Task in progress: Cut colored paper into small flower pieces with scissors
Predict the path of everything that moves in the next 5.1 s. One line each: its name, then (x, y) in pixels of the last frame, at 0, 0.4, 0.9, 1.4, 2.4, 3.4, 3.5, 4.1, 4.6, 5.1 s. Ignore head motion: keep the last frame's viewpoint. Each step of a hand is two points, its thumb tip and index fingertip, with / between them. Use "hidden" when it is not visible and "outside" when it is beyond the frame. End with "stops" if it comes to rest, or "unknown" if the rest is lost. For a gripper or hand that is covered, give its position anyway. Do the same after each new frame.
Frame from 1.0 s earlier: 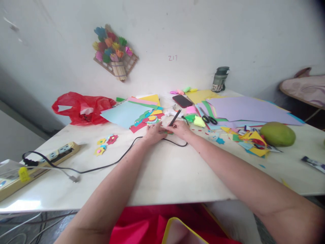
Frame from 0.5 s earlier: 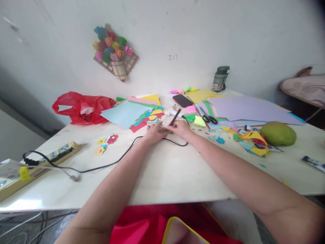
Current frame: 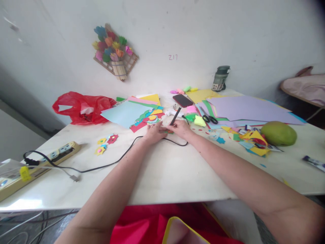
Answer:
left hand: (166, 135)/(166, 121) (167, 135)/(166, 121) (167, 135)/(166, 121) (166, 135)/(166, 121) (165, 132)/(164, 122) (173, 137)/(169, 132) (174, 137)/(169, 132) (178, 146)/(168, 129) stops
right hand: (165, 126)/(166, 127) (165, 126)/(166, 127) (165, 127)/(166, 127) (165, 126)/(167, 127) (166, 125)/(168, 127) (168, 120)/(169, 124) (167, 121)/(168, 125) (165, 124)/(166, 125) stops

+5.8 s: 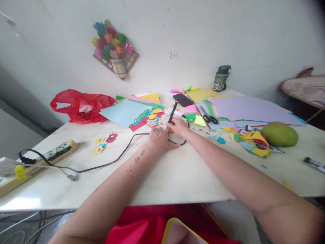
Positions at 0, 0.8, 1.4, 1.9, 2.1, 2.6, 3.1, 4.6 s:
black pen: (172, 113) (173, 114) (176, 113) (175, 113) (176, 113) (176, 113) (176, 113) (183, 121)
right hand: (166, 124)/(166, 124) (165, 123)/(167, 124) (168, 122)/(168, 123) (167, 122)/(169, 124) (167, 122)/(169, 124) (168, 122)/(169, 123) (169, 122)/(169, 123) (179, 121)/(174, 119)

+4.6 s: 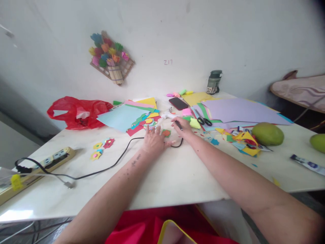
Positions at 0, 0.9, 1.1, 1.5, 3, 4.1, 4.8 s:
black pen: (178, 125) (174, 131) (174, 132) (173, 134) (177, 126) hidden hidden
small green paper piece: (162, 134) (160, 133) (160, 134) (161, 133) (159, 132) (161, 125) (171, 121)
orange paper flower: (166, 133) (163, 134) (163, 134) hidden (171, 128) stops
left hand: (172, 142)/(165, 136) (164, 135)/(163, 137) (162, 134)/(160, 136) (154, 132)/(157, 132) (161, 134)/(154, 134) (164, 126)/(160, 129) (173, 122)/(172, 123)

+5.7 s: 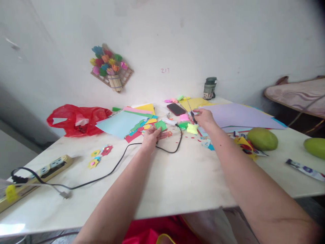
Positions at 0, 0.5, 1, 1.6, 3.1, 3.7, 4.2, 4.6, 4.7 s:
small green paper piece: (161, 125) (154, 124) (152, 123) (154, 125) stops
black-handled scissors: (192, 114) (171, 127) (168, 132) stops
left hand: (163, 127)/(160, 129) (158, 125)/(157, 127) (157, 125)/(154, 128) (158, 126)/(156, 127) (158, 127)/(158, 129) stops
right hand: (190, 117)/(191, 113) (167, 129)/(171, 132) (164, 134)/(168, 137) (164, 134)/(169, 138) (164, 134)/(169, 138) (166, 135)/(169, 138) (166, 136)/(167, 138) stops

